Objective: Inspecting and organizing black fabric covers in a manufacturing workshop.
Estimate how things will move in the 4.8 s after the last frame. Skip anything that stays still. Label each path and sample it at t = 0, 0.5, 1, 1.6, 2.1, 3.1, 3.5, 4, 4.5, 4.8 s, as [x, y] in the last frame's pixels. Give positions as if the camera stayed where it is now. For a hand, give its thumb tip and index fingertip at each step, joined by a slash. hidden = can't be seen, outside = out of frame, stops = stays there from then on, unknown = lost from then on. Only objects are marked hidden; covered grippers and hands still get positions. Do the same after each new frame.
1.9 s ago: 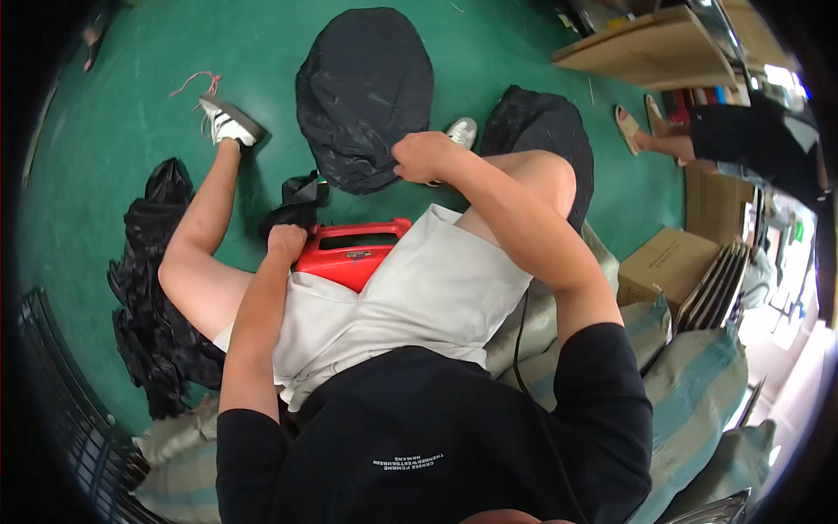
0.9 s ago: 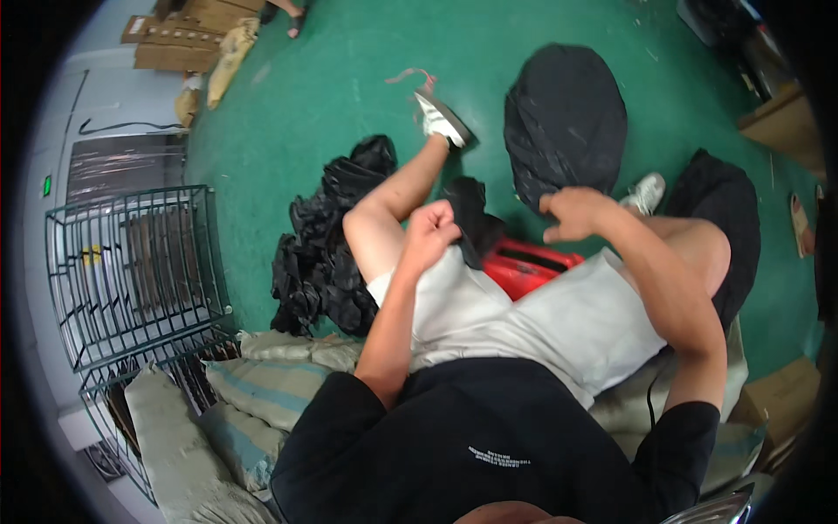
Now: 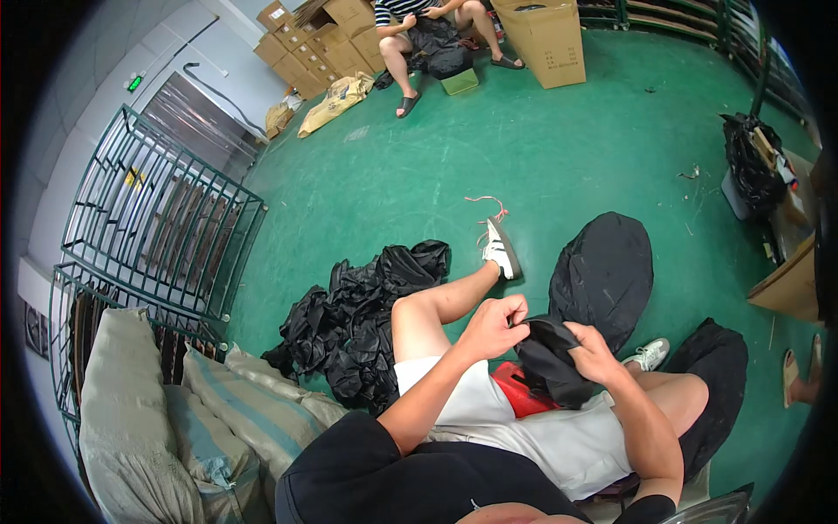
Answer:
black fabric cover: [553, 359] [558, 365] [560, 332] [573, 324] [579, 304] [580, 328] [589, 313] [602, 318] [539, 299] [571, 315]
left hand: [525, 325]/[511, 320] [546, 353]/[544, 340] [518, 295]/[515, 310] [524, 275]/[526, 292] [608, 347]/[593, 338] [572, 316]/[567, 309] [565, 318]/[564, 314] [571, 323]/[572, 319] [572, 271]/[556, 265] [556, 249]/[545, 243]
right hand: [567, 347]/[555, 340] [570, 343]/[562, 350] [597, 316]/[594, 319] [628, 279]/[610, 291] [599, 319]/[591, 305] [593, 317]/[585, 293] [371, 446]/[403, 450] [398, 433]/[408, 426] [566, 300]/[563, 290] [603, 272]/[583, 280]

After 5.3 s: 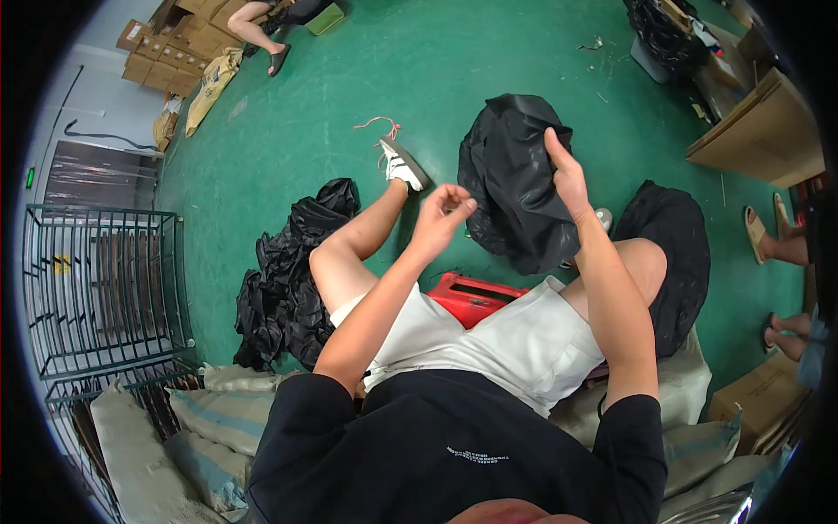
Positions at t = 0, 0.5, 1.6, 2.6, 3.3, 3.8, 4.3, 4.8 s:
black fabric cover: [519, 183] [554, 178] [424, 246] [463, 213] [494, 205] [464, 181] [452, 203] [480, 197]
left hand: [470, 202]/[462, 193] [536, 224]/[563, 240] [423, 204]/[437, 207] [383, 168]/[410, 178] [420, 202]/[426, 201] [329, 156]/[357, 143] [358, 170]/[379, 153] [422, 206]/[436, 182]
right hand: [549, 129]/[520, 127] [595, 132]/[554, 118] [454, 220]/[452, 172] [503, 159]/[487, 172] [538, 199]/[507, 146] [590, 194]/[562, 146] [541, 155]/[511, 160] [538, 153]/[511, 149]

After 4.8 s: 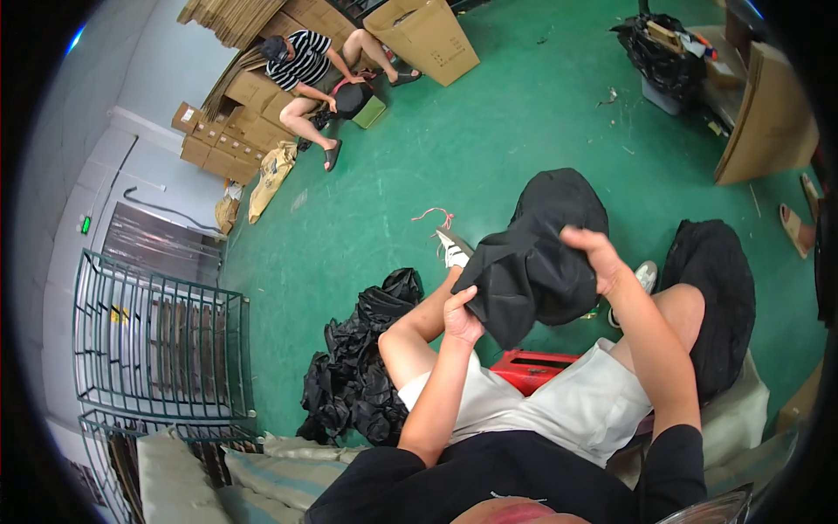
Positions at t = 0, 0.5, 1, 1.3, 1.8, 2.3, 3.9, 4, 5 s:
black fabric cover: [526, 275] [538, 259] [549, 198] [540, 152] [565, 245] [572, 248] [550, 254] stops
black fabric cover: hidden hidden hidden hidden hidden hidden [427, 404] [425, 404] [353, 327]
left hand: [476, 289]/[487, 266] [483, 254]/[501, 240] [501, 171]/[512, 166] [494, 147]/[508, 147] [530, 223]/[528, 230] [537, 267]/[533, 279] [447, 405]/[434, 415] [440, 402]/[430, 412] [339, 344]/[334, 338]
right hand: [565, 228]/[543, 229] [569, 227]/[561, 218] [590, 145]/[583, 146] [592, 138]/[599, 139] [598, 219]/[609, 221] [610, 252]/[613, 260] [708, 244]/[713, 247] [708, 245]/[713, 248] [659, 251]/[663, 252]

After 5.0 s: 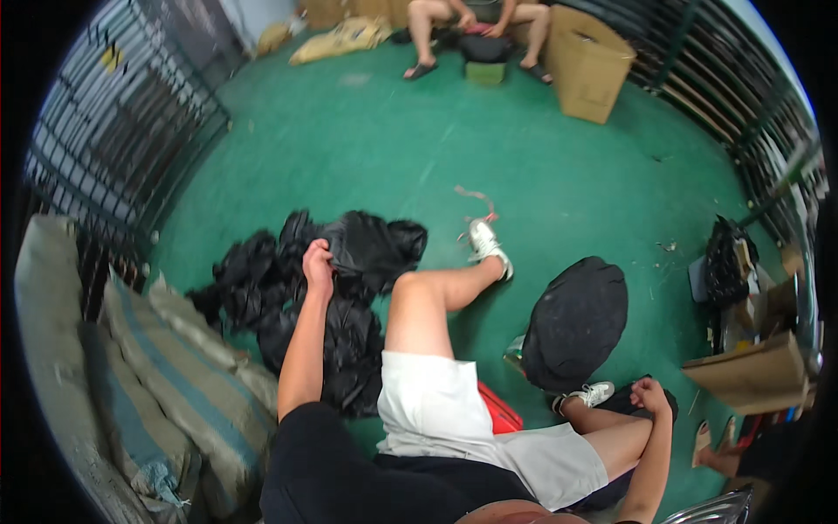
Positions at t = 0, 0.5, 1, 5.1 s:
black fabric cover: [356, 246] [637, 259] [637, 284] [629, 280]
left hand: [327, 253]/[327, 242] [631, 248]/[634, 240] [636, 278]/[646, 244] unknown
right hand: [634, 387]/[635, 390] [609, 286]/[637, 267] [646, 292]/[645, 275] [637, 299]/[644, 279]

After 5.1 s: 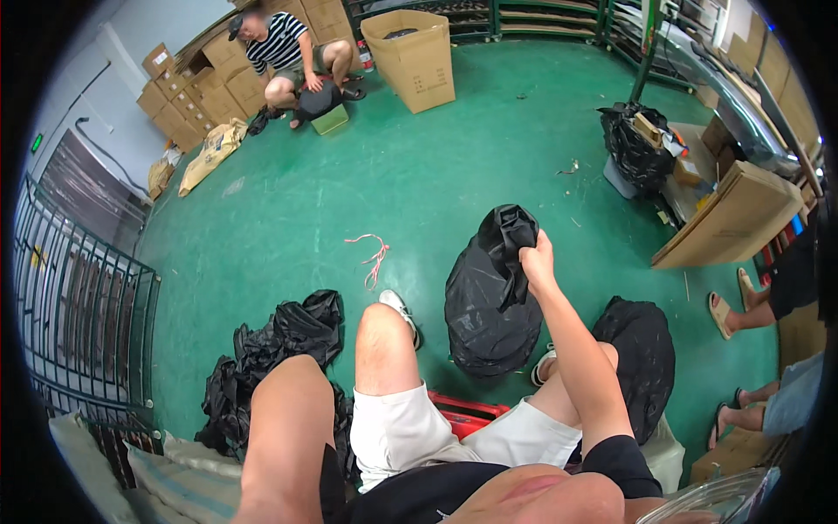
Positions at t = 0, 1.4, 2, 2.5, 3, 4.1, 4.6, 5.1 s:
black fabric cover: [508, 242] [532, 240] [505, 243] [510, 247] [517, 251] [495, 238] [515, 237] [515, 251]
right hand: [527, 254]/[524, 231] [542, 255]/[539, 231] [515, 257]/[516, 239] [525, 253]/[526, 233] [530, 256]/[526, 233] [529, 246]/[537, 233] [510, 248]/[525, 234] [542, 238]/[530, 231]

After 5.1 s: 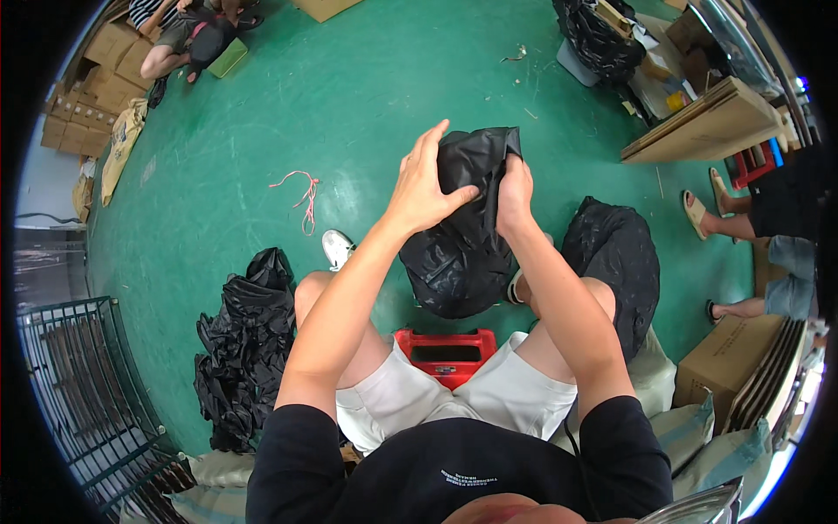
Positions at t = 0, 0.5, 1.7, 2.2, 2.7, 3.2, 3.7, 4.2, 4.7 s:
black fabric cover: [474, 173] [463, 180] [459, 191] [461, 205] [500, 217] [458, 205] [484, 185] [485, 159] [468, 152]
left hand: [472, 189]/[444, 124] [416, 150]/[432, 144] [408, 134]/[435, 141] [434, 143]/[452, 165] [456, 226]/[470, 222] [420, 142]/[435, 133] [408, 118]/[425, 110] [398, 135]/[424, 108] [394, 121]/[423, 117]
right hand: [508, 150]/[489, 141] [515, 144]/[505, 132] [543, 139]/[517, 136] [495, 167]/[488, 163] [536, 136]/[533, 138] [531, 131]/[478, 155] [556, 161]/[510, 146] [567, 132]/[544, 120] [572, 122]/[536, 113]

